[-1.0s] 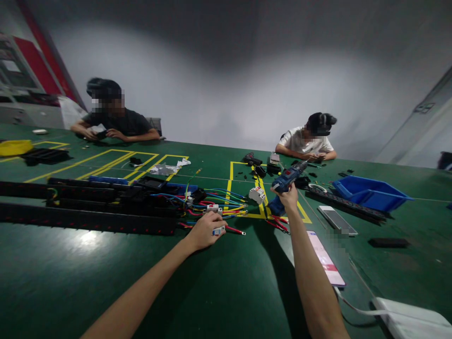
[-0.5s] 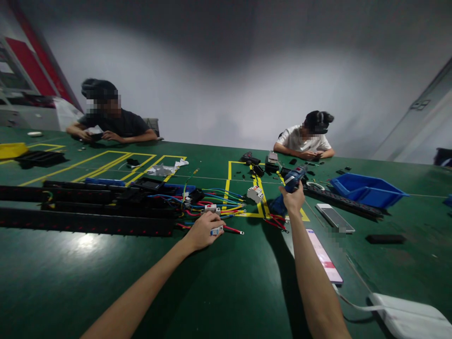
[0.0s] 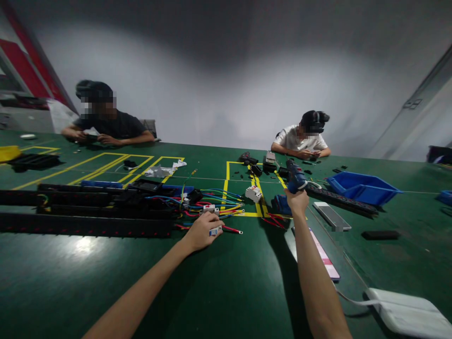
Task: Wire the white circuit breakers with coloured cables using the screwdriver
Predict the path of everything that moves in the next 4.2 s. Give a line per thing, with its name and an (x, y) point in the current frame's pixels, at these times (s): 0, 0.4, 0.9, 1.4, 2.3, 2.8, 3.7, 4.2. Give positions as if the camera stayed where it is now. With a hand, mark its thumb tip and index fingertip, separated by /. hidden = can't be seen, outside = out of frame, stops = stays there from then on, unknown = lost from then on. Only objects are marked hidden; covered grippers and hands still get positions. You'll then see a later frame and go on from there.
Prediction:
left hand: (221, 231)/(226, 225) (221, 230)/(226, 224) (221, 230)/(226, 224) (217, 230)/(219, 222) (201, 226)/(203, 222) (195, 228)/(200, 225) (202, 233)/(204, 222) (201, 232)/(202, 224)
right hand: (286, 188)/(295, 189) (284, 196)/(294, 193) (263, 216)/(261, 209) (236, 231)/(232, 227) (235, 223)/(231, 223) (236, 223)/(231, 224) (235, 223)/(231, 225) (236, 227)/(231, 228)

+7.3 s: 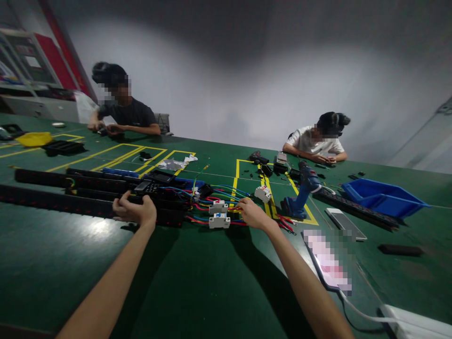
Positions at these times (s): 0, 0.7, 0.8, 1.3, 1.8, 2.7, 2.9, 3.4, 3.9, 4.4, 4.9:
blue socket strip with coloured cables: (144, 177) (144, 177) (144, 177) (144, 177) (144, 177) (152, 166) (150, 169) (156, 183) (142, 172) (90, 201) (84, 238)
left hand: (146, 198)/(131, 192) (183, 201)/(189, 200) (183, 201)/(190, 200) (183, 201)/(190, 194) (187, 203)/(195, 193) (174, 189)/(175, 182) (163, 183)/(171, 178) (155, 184)/(169, 182) (167, 186)/(164, 177) (158, 212)/(135, 201) (146, 235)/(123, 230)
right hand: (244, 211)/(236, 207) (227, 187)/(228, 183) (226, 188)/(228, 183) (221, 189)/(223, 184) (218, 185)/(221, 181) (213, 152)/(213, 153) (208, 159)/(208, 160) (207, 194)/(205, 193) (218, 217)/(215, 206) (229, 233)/(222, 221) (210, 245)/(205, 239)

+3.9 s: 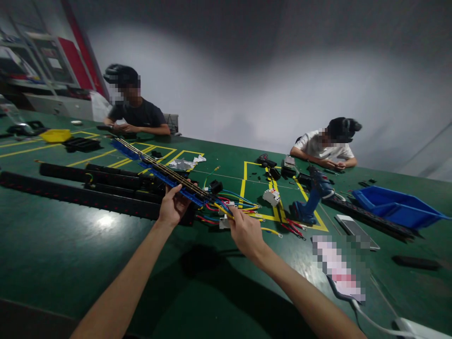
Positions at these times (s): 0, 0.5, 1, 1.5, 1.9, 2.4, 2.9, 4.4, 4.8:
blue socket strip with coloured cables: (157, 171) (111, 196) (103, 231) (113, 222) (113, 222) (120, 215) (119, 216) (122, 216) (118, 216)
left hand: (183, 186)/(179, 177) (177, 210)/(156, 199) (162, 232)/(141, 226) (163, 233)/(145, 219) (158, 237)/(151, 219) (166, 225)/(154, 211) (167, 227)/(155, 213) unknown
right hand: (231, 218)/(229, 207) (241, 236)/(234, 223) (222, 246)/(217, 239) (218, 240)/(217, 233) (241, 248)/(239, 242) (241, 238)/(239, 233) stops

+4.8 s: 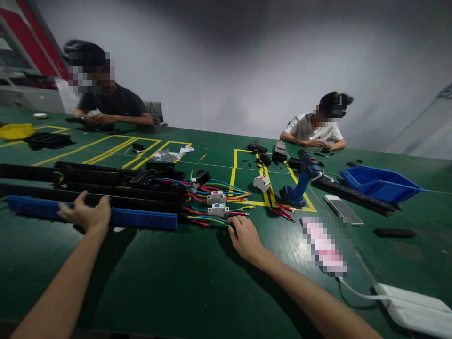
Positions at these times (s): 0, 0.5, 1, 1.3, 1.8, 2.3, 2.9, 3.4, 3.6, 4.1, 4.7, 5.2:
white circuit breaker with orange switch: (261, 185) (261, 185) (261, 185) (261, 185) (259, 183) (258, 187) (223, 223) (216, 224) stops
left hand: (111, 196)/(89, 190) (208, 230)/(208, 228) (206, 228)/(208, 226) (204, 227)/(207, 225) (204, 225)/(207, 224) (204, 225)/(207, 225) (202, 224)/(205, 224) (202, 225)/(206, 224) (202, 225)/(206, 224) (201, 225)/(206, 223) (209, 229)/(209, 214) (209, 227)/(212, 221)
right hand: (231, 228)/(227, 224) (232, 225)/(229, 220) (232, 223)/(231, 216) (246, 200)/(246, 195) (262, 191)/(265, 183) (265, 190)/(263, 188) (237, 223)/(232, 219) (226, 227)/(223, 224) (226, 229)/(223, 225) (225, 230)/(222, 226) (226, 228)/(225, 223) (230, 230)/(226, 223)

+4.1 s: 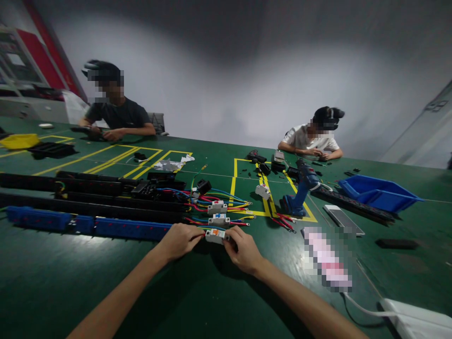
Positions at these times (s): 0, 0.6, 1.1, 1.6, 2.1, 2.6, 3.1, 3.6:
left hand: (202, 236)/(207, 235) (210, 241)/(210, 225) (210, 239)/(214, 232) (210, 240)/(214, 225) (210, 240)/(213, 226) (211, 238)/(213, 231) (212, 238)/(212, 232) (213, 238)/(215, 229)
right hand: (226, 241)/(224, 237) (228, 240)/(226, 234) (232, 242)/(228, 235) (238, 234)/(231, 229) (235, 235)/(230, 233) (236, 237)/(227, 230) (236, 238)/(226, 229) (231, 239)/(226, 233)

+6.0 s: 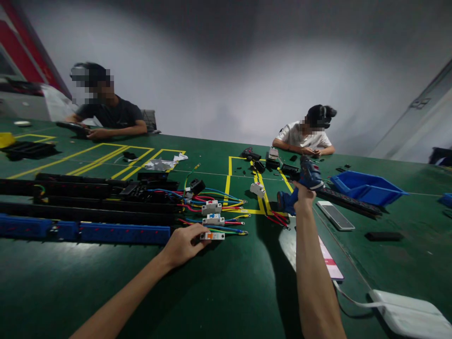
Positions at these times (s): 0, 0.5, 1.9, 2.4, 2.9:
blue cordless screwdriver: (302, 186) (349, 170) (188, 303) (173, 312) hidden
right hand: (293, 179)/(298, 180) (314, 163)/(327, 161) outside/(149, 335) outside unknown

